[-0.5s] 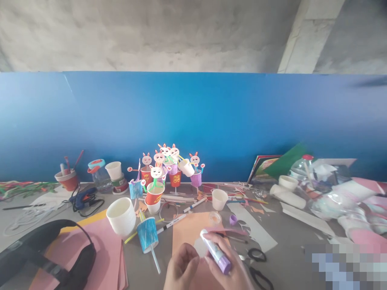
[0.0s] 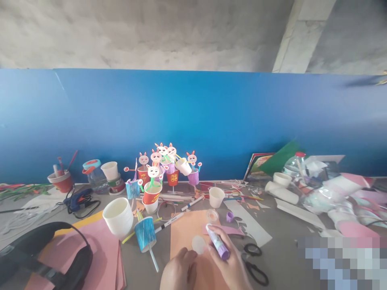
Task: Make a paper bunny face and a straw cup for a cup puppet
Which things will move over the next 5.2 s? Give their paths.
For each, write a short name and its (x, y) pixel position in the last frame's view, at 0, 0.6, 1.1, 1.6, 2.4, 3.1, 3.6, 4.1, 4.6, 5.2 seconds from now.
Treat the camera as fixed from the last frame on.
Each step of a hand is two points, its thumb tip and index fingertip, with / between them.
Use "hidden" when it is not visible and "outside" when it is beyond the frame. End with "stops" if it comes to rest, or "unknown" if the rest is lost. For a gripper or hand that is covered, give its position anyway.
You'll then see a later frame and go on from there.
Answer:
purple and white glue stick: (218, 242) (207, 240) (205, 243) (204, 243) (211, 252) (210, 255) (208, 255) (212, 253) (213, 250) (221, 244)
left hand: (189, 263)/(197, 262) (189, 275)/(194, 264) (186, 264)/(192, 255) (181, 265)/(193, 249) (182, 266)/(193, 248) (182, 266)/(193, 247) (180, 265)/(193, 247) (181, 266)/(193, 247) (186, 262)/(192, 248) (179, 233)/(192, 240)
right hand: (211, 244)/(208, 230) (203, 241)/(200, 228) (201, 243)/(197, 231) (203, 243)/(198, 230) (205, 251)/(195, 237) (210, 257)/(196, 243) (209, 257)/(195, 242) (206, 252)/(196, 237) (206, 248)/(200, 232) (212, 246)/(208, 228)

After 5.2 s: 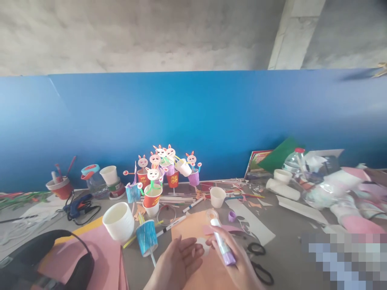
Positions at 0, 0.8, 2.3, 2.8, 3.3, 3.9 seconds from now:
purple and white glue stick: (223, 244) (219, 248) (222, 277) (226, 270) (226, 265) (230, 269)
left hand: (180, 236)/(195, 241) (199, 250)/(201, 259) (204, 263)/(201, 273) (204, 263)/(200, 272) (205, 262)/(200, 272) (205, 263)/(202, 274)
right hand: (214, 246)/(209, 229) (209, 252)/(206, 233) (213, 271)/(212, 274) (217, 266)/(215, 267) (218, 263)/(218, 268) (220, 264)/(221, 269)

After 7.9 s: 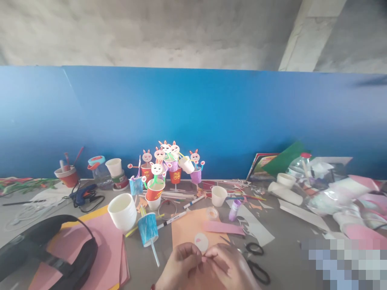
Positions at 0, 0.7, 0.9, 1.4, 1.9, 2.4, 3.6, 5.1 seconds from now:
small pink paper cutout: (204, 259) (210, 240) (207, 237) (204, 240) (204, 240) hidden hidden hidden
left hand: (203, 253)/(200, 262) (203, 254)/(201, 267) (200, 264)/(208, 265) (201, 271)/(207, 245) (199, 265)/(206, 243) (198, 265)/(204, 245) (198, 264)/(204, 241) (193, 263)/(201, 248)
right hand: (214, 260)/(206, 263) (214, 241)/(218, 245) (212, 237)/(214, 241) (211, 236)/(210, 241) (212, 237)/(211, 241) (212, 237)/(211, 241) (211, 237)/(210, 240) (220, 246)/(203, 235)

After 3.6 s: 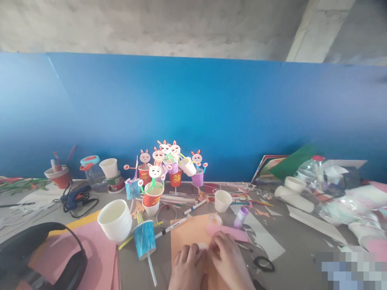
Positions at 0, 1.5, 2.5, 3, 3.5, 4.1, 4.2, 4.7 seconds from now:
left hand: (200, 279)/(206, 252) (194, 280)/(203, 261) (193, 275)/(204, 264) (192, 275)/(203, 264) (194, 275)/(204, 264) (194, 264)/(202, 272) (193, 264)/(202, 270) (194, 263)/(199, 248)
right hand: (214, 248)/(213, 252) (224, 259)/(205, 246) (222, 262)/(202, 247) (220, 261)/(201, 248) (221, 261)/(203, 248) (224, 263)/(204, 245) (225, 263)/(205, 244) (214, 258)/(206, 245)

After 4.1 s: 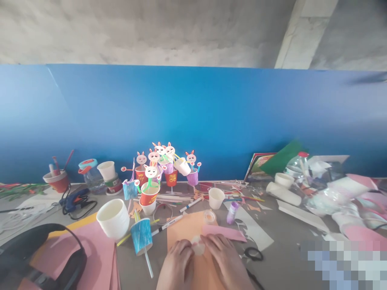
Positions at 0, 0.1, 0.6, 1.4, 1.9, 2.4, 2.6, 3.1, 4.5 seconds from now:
white paper circle: (198, 245) (198, 245) (198, 245) (199, 244) (199, 249) (198, 253) (197, 255) (197, 254) (198, 261)
small pink paper cutout: (194, 244) (194, 244) (194, 244) (195, 245) (195, 248) hidden hidden hidden (194, 259)
small pink paper cutout: (201, 243) (201, 243) (201, 243) (203, 243) (203, 246) (204, 250) (203, 251) (202, 251) (202, 259)
left hand: (188, 257)/(196, 263) (187, 257)/(197, 262) (189, 257)/(194, 242) (188, 254)/(193, 249) (191, 253)/(192, 255) (195, 250)/(195, 259) (196, 251)/(197, 258) (197, 249)/(194, 260) (192, 273)/(193, 256)
right hand: (217, 255)/(198, 239) (218, 255)/(199, 238) (207, 251)/(200, 239) (205, 248)/(201, 239) (200, 245)/(200, 243) (202, 248)/(198, 239) (201, 250)/(198, 239) (200, 249)/(198, 238) (219, 231)/(207, 220)

